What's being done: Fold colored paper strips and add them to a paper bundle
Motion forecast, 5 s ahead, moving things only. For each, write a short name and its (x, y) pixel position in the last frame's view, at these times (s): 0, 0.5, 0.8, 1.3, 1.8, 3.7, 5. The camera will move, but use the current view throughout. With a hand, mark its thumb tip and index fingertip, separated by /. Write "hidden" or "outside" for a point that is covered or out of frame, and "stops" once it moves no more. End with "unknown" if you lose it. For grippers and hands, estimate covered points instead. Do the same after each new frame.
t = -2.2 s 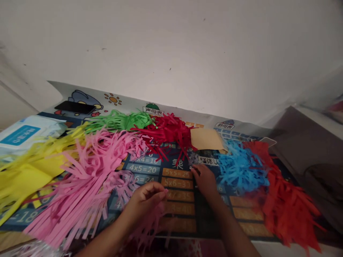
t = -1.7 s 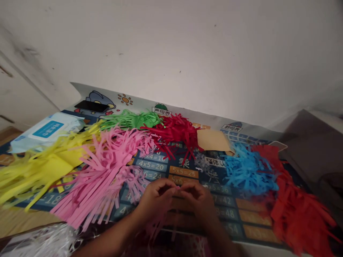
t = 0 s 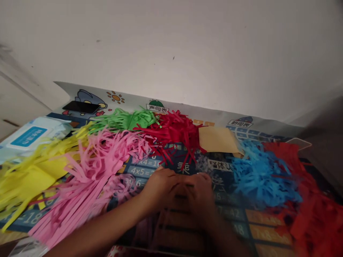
pink fringed paper tassel: (153, 220) (153, 222) (152, 225) (151, 224) (152, 223) outside hidden
left hand: (181, 184)/(187, 181) (181, 184)/(184, 184) (180, 185)/(182, 185) (180, 184)/(185, 185) (180, 183)/(183, 181) outside outside

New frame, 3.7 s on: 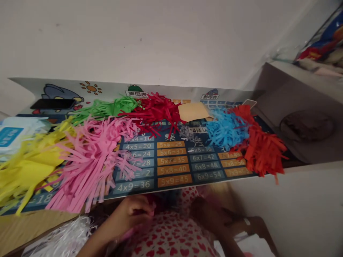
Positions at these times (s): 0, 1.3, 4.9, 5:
white ribbon: (247, 222) (236, 195) hidden hidden
left hand: (151, 219)/(149, 223) (172, 203)/(172, 205) (44, 170)/(42, 173) (48, 166)/(40, 173)

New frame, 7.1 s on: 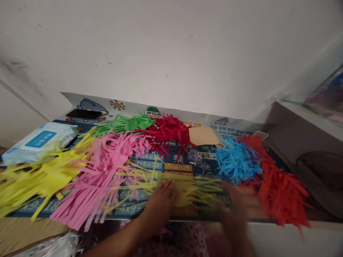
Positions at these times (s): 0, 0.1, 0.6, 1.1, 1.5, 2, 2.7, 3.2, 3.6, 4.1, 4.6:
yellow fringed paper sheet: (180, 191) (179, 194) (175, 185) (174, 184) (180, 183) (173, 179) (172, 179) (175, 179) (175, 178) (171, 177) (174, 176)
left hand: (175, 214)/(180, 191) (175, 217)/(179, 191) (165, 180)/(163, 186) (163, 178)/(161, 182) (165, 185)/(167, 188) (166, 183)/(166, 186) (163, 173)/(157, 179) (166, 182)/(168, 180) (169, 180)/(167, 180) (170, 182)/(168, 178) (164, 174)/(164, 176)
right hand: (214, 194)/(214, 181) (188, 205)/(184, 191) (186, 182)/(188, 191) (184, 182)/(186, 185) (192, 182)/(189, 177) (180, 188)/(177, 183) (184, 177)/(188, 183) (184, 182)/(181, 184) (183, 182)/(180, 180) (174, 179)/(174, 180) (185, 176)/(185, 178)

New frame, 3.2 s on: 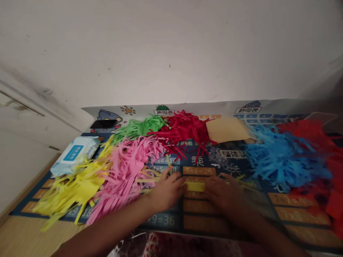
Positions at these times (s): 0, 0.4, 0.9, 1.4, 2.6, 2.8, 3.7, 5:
yellow fringed paper sheet: (195, 186) (194, 185) (190, 184) (194, 183) (193, 182) (193, 183) (195, 178) (186, 228)
left hand: (185, 191)/(187, 188) (188, 188)/(185, 188) (190, 190)/(187, 186) (182, 181)/(182, 183) (186, 184)/(188, 185) (185, 184)/(186, 185) (191, 179)/(192, 185) (181, 214)/(186, 215)
right hand: (206, 191)/(203, 193) (205, 191)/(202, 188) (194, 187)/(194, 188) (207, 182)/(208, 184) (200, 184)/(199, 185) (203, 183)/(204, 185) (198, 181)/(200, 184) (189, 205)/(189, 206)

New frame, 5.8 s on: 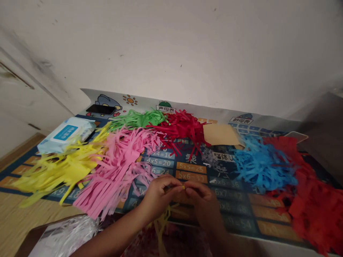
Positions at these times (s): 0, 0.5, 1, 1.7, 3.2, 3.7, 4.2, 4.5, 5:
yellow fringed paper sheet: (165, 213) (165, 213) (165, 223) (174, 203) (180, 201) (179, 202) (180, 214) (177, 206) (181, 202)
left hand: (182, 187)/(183, 189) (184, 191)/(185, 193) (186, 191)/(188, 193) (183, 192)/(185, 194) (187, 197)/(188, 196) (187, 198)/(188, 201) (186, 200)/(188, 204) (185, 199)/(186, 202) (184, 198)/(186, 199)
right hand: (186, 189)/(185, 185) (186, 192)/(187, 192) (190, 194)/(188, 193) (191, 193)/(191, 193) (191, 199)/(191, 201) (192, 200)/(190, 201) (189, 203)/(188, 205) (189, 203)/(188, 203) (190, 199)/(188, 203)

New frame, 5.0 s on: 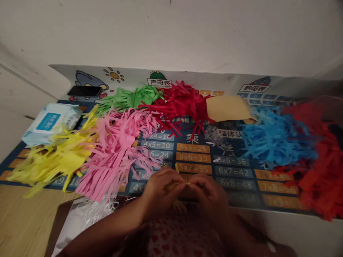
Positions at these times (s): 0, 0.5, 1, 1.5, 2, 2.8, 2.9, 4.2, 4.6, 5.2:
yellow fringed paper sheet: (180, 188) (178, 189) (179, 191) (180, 189) (183, 194) (184, 196) (184, 196) (178, 204) (169, 207) (162, 234)
left hand: (183, 183)/(185, 184) (185, 186)/(185, 187) (185, 188)/(186, 188) (186, 189)/(189, 191) (188, 191)/(189, 190) (189, 193)/(189, 193) (189, 193)/(190, 192) (180, 200)/(182, 200) (182, 232)/(183, 226) outside
right hand: (190, 184)/(188, 188) (189, 187)/(189, 190) (189, 188)/(189, 192) (190, 188)/(188, 192) (190, 191)/(190, 193) (192, 192)/(190, 197) (192, 192)/(191, 198) (193, 196)/(194, 201) (186, 224)/(183, 228) outside

